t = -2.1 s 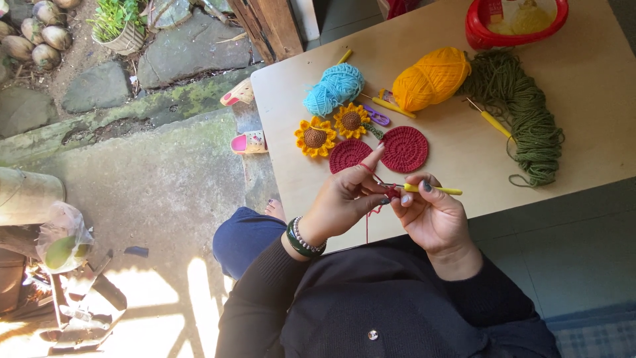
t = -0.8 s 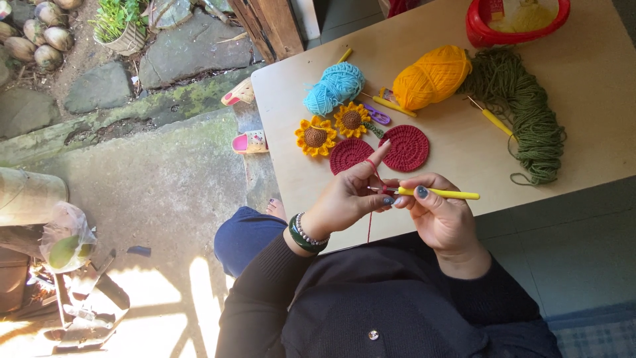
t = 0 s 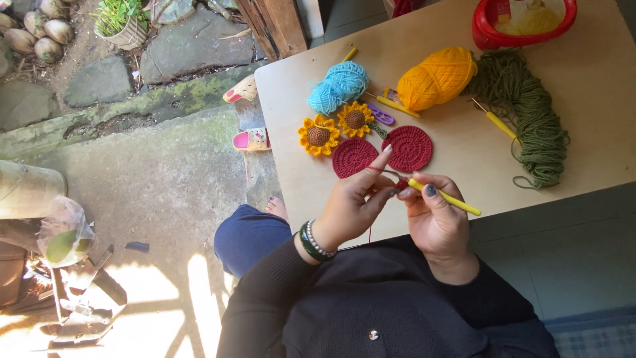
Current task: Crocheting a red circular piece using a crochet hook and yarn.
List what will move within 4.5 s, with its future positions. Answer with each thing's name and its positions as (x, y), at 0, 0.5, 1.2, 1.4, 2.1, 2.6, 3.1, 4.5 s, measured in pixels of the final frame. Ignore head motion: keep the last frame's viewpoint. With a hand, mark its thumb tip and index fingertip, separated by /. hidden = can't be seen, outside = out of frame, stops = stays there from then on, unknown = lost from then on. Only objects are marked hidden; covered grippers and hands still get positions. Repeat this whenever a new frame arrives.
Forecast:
yellow-handled crochet hook: (435, 193) (439, 195) (441, 192) (439, 188) (436, 211) (415, 232) (448, 204) (430, 190)
small unfinished red crochet piece: (401, 185) (404, 203) (395, 196) (393, 192) (391, 186) (392, 201) (390, 201) (383, 192)
left hand: (392, 190)/(394, 158) (394, 202)/(408, 172) (389, 197)/(399, 169) (383, 192)/(395, 167) (379, 189)/(388, 152) (385, 201)/(397, 167) (385, 194)/(395, 185) (392, 201)/(389, 184)
right hand: (429, 188)/(420, 173) (438, 199)/(426, 195) (435, 193)/(423, 189) (432, 188)/(422, 184) (417, 200)/(409, 191) (396, 215)/(392, 211) (433, 204)/(419, 203) (424, 187)/(411, 178)

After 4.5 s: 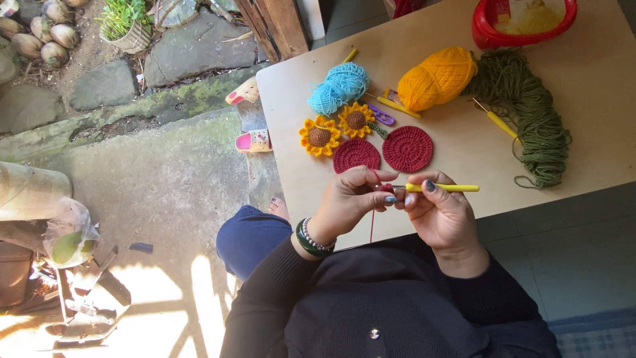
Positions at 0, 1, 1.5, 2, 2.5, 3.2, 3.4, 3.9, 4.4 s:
yellow-handled crochet hook: (432, 188) (431, 188) (431, 182) (424, 187) (419, 191) (444, 226) (452, 226) (458, 218) (458, 224)
small unfinished red crochet piece: (386, 190) (386, 189) (393, 183) (387, 184) (388, 176) (392, 207) (389, 208) stops
left hand: (394, 199)/(391, 182) (392, 188)/(392, 172) (397, 189)/(392, 162) (388, 186)/(377, 149) (385, 178)/(371, 148) (396, 219)/(397, 172) (395, 218)/(398, 176) (384, 212)/(401, 189) (388, 223)/(404, 186)
right hand: (426, 185)/(414, 176) (424, 182)/(412, 176) (426, 176)/(415, 171) (420, 180)/(408, 174) (414, 185)/(408, 173) (417, 226)/(413, 220) (424, 228)/(420, 225) (439, 226)/(426, 220) (439, 225)/(426, 222)

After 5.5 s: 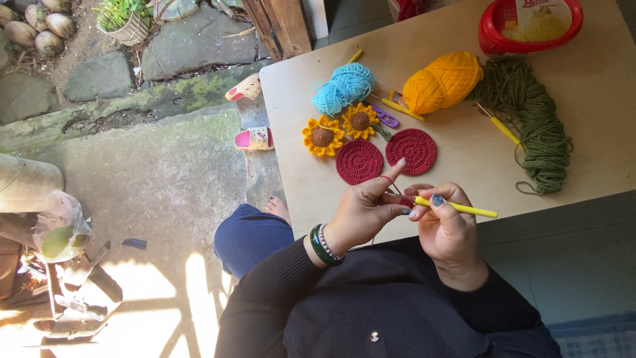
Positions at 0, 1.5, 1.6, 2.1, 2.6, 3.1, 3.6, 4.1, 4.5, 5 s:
yellow-handled crochet hook: (447, 206) (466, 237) (469, 238) (439, 215) (451, 206) (447, 203) (448, 196) (435, 191) (433, 188) (431, 185)
small unfinished red crochet piece: (406, 202) (394, 215) (393, 217) (403, 207) (418, 213) (411, 201) (410, 201) (397, 199) stops
left hand: (412, 209)/(408, 161) (397, 228)/(404, 172) (394, 227)/(405, 179) (407, 215)/(404, 160) (412, 216)/(413, 170) (409, 203)/(407, 162) (399, 202)/(410, 170) (392, 194)/(391, 155) (390, 200)/(397, 165) (383, 197)/(393, 172)
right hand: (435, 201)/(427, 196) (441, 240)/(434, 235) (447, 238)/(438, 236) (432, 212)/(418, 202) (443, 205)/(432, 200) (439, 199)/(430, 191) (442, 193)/(431, 185) (431, 189)/(412, 179) (430, 187)/(412, 179) (430, 183)/(410, 176)

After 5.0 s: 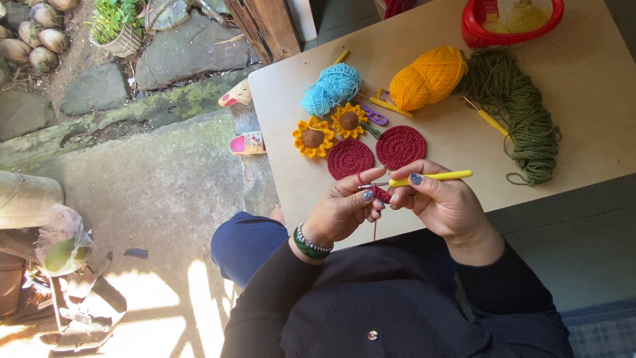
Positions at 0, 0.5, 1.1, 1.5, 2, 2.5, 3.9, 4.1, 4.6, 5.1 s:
yellow-handled crochet hook: (417, 180) (389, 161) (327, 147) (330, 144) (332, 144) (334, 144) (340, 151) (342, 155) (355, 163) (365, 169)
small unfinished red crochet piece: (382, 195) (366, 188) (344, 178) (350, 179) (353, 181) (359, 182) (359, 181) (359, 182) (362, 184) (363, 189)
left hand: (372, 193)/(381, 169) (355, 176)/(365, 174) (325, 166)/(331, 169) (329, 167)/(335, 168) (333, 168)/(337, 169) (337, 169)/(341, 172) (339, 171)/(345, 173) (338, 173)/(344, 173) (338, 177)/(345, 175) (341, 181)/(348, 180)
right hand: (417, 177)/(397, 172) (373, 174)/(370, 157) (368, 181)/(363, 186) (362, 186)/(359, 177) (371, 194)/(361, 184) (361, 194)/(358, 187) (370, 188)/(364, 177) (368, 189)/(363, 176) (373, 190)/(367, 179) (371, 194)/(364, 182)

